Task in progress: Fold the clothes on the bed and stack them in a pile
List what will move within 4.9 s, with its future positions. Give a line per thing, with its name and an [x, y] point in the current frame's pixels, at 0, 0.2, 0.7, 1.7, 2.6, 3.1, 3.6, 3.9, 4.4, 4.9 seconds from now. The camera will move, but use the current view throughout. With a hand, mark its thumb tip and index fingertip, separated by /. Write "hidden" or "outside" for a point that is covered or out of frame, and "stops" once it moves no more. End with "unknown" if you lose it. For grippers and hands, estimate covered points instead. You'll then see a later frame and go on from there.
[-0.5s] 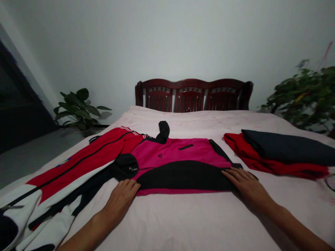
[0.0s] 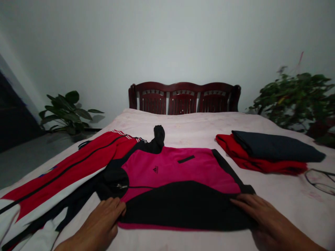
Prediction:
pink and black jacket: [175, 187] [173, 187] [174, 187] [173, 185] [175, 180] [175, 179] [173, 185] [173, 183] [174, 186] [172, 187]
left hand: [111, 219]/[123, 215] [151, 201]/[157, 199] [173, 206]/[176, 189] [172, 206]/[172, 187] [145, 154]/[142, 145] [139, 157]/[140, 154] [147, 157]/[146, 160] [146, 157]/[146, 159] [133, 156]/[137, 154] [140, 158]/[146, 151]
right hand: [258, 218]/[233, 199] [223, 209]/[210, 186] [236, 194]/[227, 187] [232, 185]/[231, 181] [192, 155]/[188, 146] [203, 159]/[200, 160] [210, 168]/[208, 170] [160, 155]/[162, 151] [172, 152]/[171, 151] [171, 160]/[169, 160]

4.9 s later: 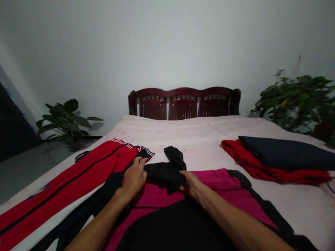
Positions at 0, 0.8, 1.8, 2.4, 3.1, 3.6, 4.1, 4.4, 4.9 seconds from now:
left hand: [143, 172]/[149, 163] [156, 206]/[170, 193] [146, 207]/[161, 200] [171, 200]/[176, 196] [165, 190]/[168, 187] [165, 202]/[173, 198] [165, 205]/[165, 185] [167, 205]/[174, 193] [162, 210]/[171, 204]
right hand: [177, 173]/[174, 172] [182, 162]/[180, 158] [213, 163]/[210, 160] [227, 167]/[227, 163] [221, 174]/[216, 163] [217, 176]/[215, 176] [228, 169]/[224, 165] [283, 233]/[268, 213] [263, 203]/[261, 204]

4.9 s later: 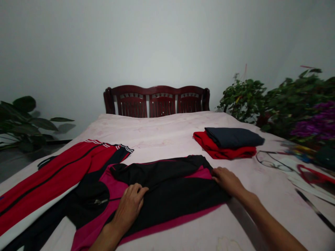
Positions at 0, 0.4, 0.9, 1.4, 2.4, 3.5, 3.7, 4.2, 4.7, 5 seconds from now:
left hand: [139, 196]/[148, 190] [144, 203]/[149, 190] [143, 203]/[148, 191] [115, 178]/[119, 171] [121, 166]/[118, 169] [138, 172]/[132, 165] [137, 176]/[132, 168] [148, 186]/[148, 176] stops
right hand: [215, 174]/[214, 175] [212, 171]/[209, 165] [205, 175]/[202, 169] [186, 182]/[180, 177] [146, 195]/[139, 193] [188, 168]/[186, 160] stops

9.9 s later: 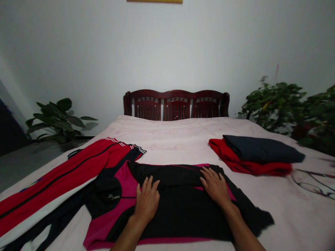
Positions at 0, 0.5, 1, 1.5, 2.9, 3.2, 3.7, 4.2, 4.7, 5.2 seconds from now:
left hand: [155, 191]/[159, 180] [155, 191]/[159, 180] [154, 191]/[159, 181] [154, 191]/[159, 181] [156, 193]/[158, 184] [151, 196]/[147, 189] [157, 227]/[165, 223] [148, 197]/[150, 192] [185, 204]/[184, 188] [236, 222]/[221, 189]
right hand: [202, 177]/[200, 170] [202, 177]/[200, 170] [202, 177]/[200, 170] [202, 177]/[200, 171] [236, 184]/[239, 191] [230, 187]/[230, 190] [231, 187]/[231, 191] [227, 184]/[228, 186] [236, 178]/[231, 183] [232, 184]/[229, 190]

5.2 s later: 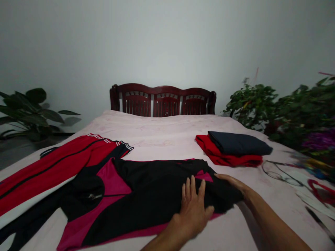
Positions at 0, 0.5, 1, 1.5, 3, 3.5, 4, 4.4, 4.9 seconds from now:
pink and black jacket: [157, 194] [154, 194] [133, 196] [134, 196] [134, 196] [141, 195] [143, 187] stops
left hand: [214, 209]/[203, 181] [198, 186]/[189, 171] [141, 178]/[146, 177] [150, 162]/[147, 157] [152, 179]/[152, 167] [154, 184]/[155, 173] unknown
right hand: [213, 176]/[210, 182] [209, 171]/[204, 170] [143, 198]/[143, 183] [153, 224]/[147, 194] [171, 184]/[167, 174] unknown

